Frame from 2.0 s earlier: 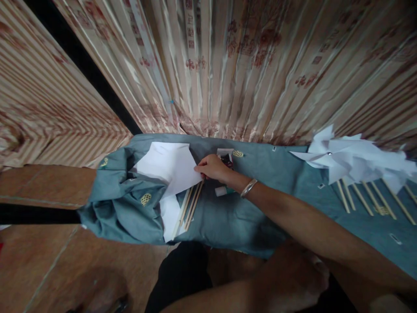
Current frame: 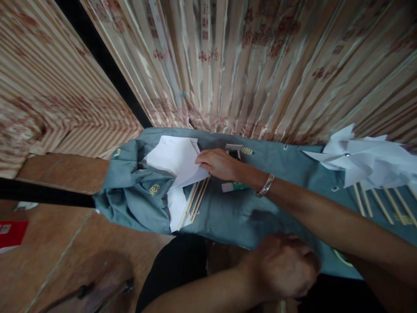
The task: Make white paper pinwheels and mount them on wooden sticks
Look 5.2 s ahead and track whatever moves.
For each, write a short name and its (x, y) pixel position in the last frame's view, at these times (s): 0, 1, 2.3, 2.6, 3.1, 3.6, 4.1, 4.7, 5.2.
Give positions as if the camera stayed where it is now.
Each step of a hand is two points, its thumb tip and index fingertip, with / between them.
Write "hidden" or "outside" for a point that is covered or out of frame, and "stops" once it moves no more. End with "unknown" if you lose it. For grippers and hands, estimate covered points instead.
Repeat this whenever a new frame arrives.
square white paper sheet: (189, 165) (273, 156) (279, 223) (264, 219) (294, 231) (292, 219) (287, 210) (279, 200) (270, 197)
green-handled scissors: (341, 256) (341, 256) (341, 256) (351, 236) (353, 239) (355, 241) stops
green and white glue stick: (233, 186) (233, 186) (233, 186) (233, 186) (233, 186) (237, 178) (223, 176) stops
right hand: (201, 164)/(197, 168) (321, 172)/(307, 172) (351, 226)/(341, 206) (361, 230)/(353, 211) (355, 251)/(352, 223) (331, 242)/(316, 238) (313, 236)/(300, 231) (292, 201)/(287, 196) (289, 198)/(285, 195)

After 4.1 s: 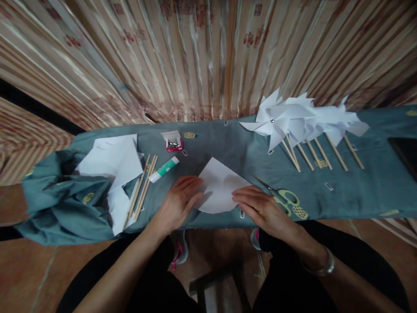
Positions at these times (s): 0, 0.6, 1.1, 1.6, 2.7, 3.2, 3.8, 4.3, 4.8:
square white paper sheet: (218, 186) (214, 178) (211, 178) (211, 178) (216, 181) (217, 180) (238, 168) (224, 182) (209, 193)
left hand: (200, 193)/(204, 182) (203, 197)/(208, 179) (221, 222)/(218, 192) (222, 224)/(219, 194) (201, 236)/(197, 204) (202, 221)/(194, 196) (209, 217)/(201, 196) (223, 207)/(233, 199) (199, 215)/(205, 211)
right hand: (239, 203)/(231, 202) (228, 176)/(226, 172) (227, 174)/(225, 172) (227, 174)/(224, 171) (254, 182)/(253, 163) (238, 183)/(236, 169) (256, 181)/(251, 179) (236, 208)/(231, 209) (244, 199)/(226, 192)

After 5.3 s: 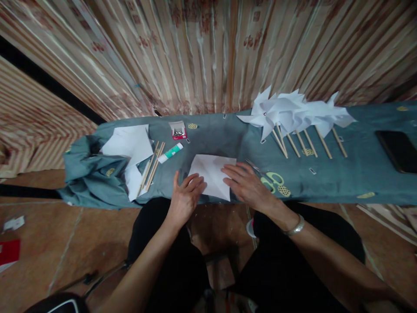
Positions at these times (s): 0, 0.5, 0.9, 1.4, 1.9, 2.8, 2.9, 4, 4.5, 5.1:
left hand: (200, 190)/(207, 186) (205, 191)/(207, 191) (199, 189)/(199, 192) (224, 201)/(223, 181) (223, 203)/(221, 181) (222, 203)/(220, 181) (221, 203)/(221, 182) (192, 223)/(198, 206) (202, 194)/(203, 199) (196, 203)/(197, 206)
right hand: (230, 183)/(223, 185) (228, 174)/(230, 179) (223, 169)/(224, 172) (219, 167)/(220, 169) (219, 166)/(220, 169) (220, 177)/(222, 161) (222, 180)/(225, 162) (242, 169)/(242, 155) (241, 170)/(241, 156) (245, 165)/(239, 155)

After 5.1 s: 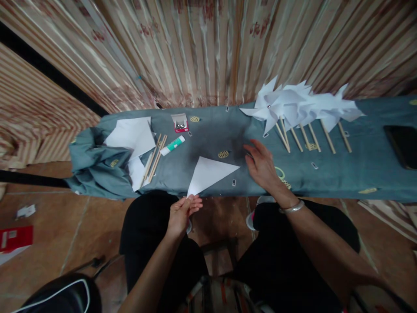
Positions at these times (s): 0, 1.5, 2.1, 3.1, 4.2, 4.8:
square white paper sheet: (209, 173) (227, 150) (218, 142) (210, 113) (209, 113) (219, 119)
green-handled scissors: (278, 172) (278, 172) (278, 172) (257, 160) (254, 155) (248, 158)
left hand: (197, 194)/(198, 197) (219, 158)/(214, 164) (210, 147)/(207, 148) (201, 124)/(198, 125) (199, 124)/(195, 133) (208, 129)/(204, 134)
right hand: (246, 158)/(241, 148) (251, 154)/(245, 154) (256, 153)/(247, 148) (258, 165)/(257, 160) (255, 162)/(243, 161) (248, 168)/(237, 165)

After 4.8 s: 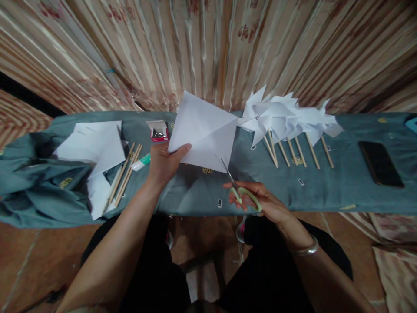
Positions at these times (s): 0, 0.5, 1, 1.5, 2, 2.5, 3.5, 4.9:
square white paper sheet: (204, 133) (206, 134) (205, 135) (205, 135) (207, 137) (209, 140) (212, 144) (211, 144)
left hand: (190, 145)/(186, 150) (192, 148)/(189, 151) (191, 147)/(188, 152) (190, 148)/(187, 153) (193, 149)/(190, 153) (195, 152)/(192, 155) (199, 155)/(195, 158) (197, 155)/(195, 157)

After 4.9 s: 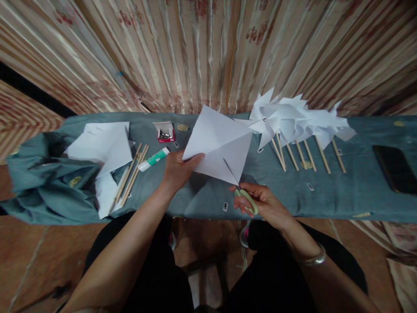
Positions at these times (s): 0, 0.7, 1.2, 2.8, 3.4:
square white paper sheet: (218, 145) (224, 149) (223, 149) (211, 148) (227, 180)
green-handled scissors: (240, 189) (242, 188) (242, 188) (274, 177) (260, 174)
right hand: (236, 198)/(230, 193) (237, 197)/(233, 199) (237, 197)/(236, 201) (273, 188)/(259, 179) (250, 177)/(251, 163)

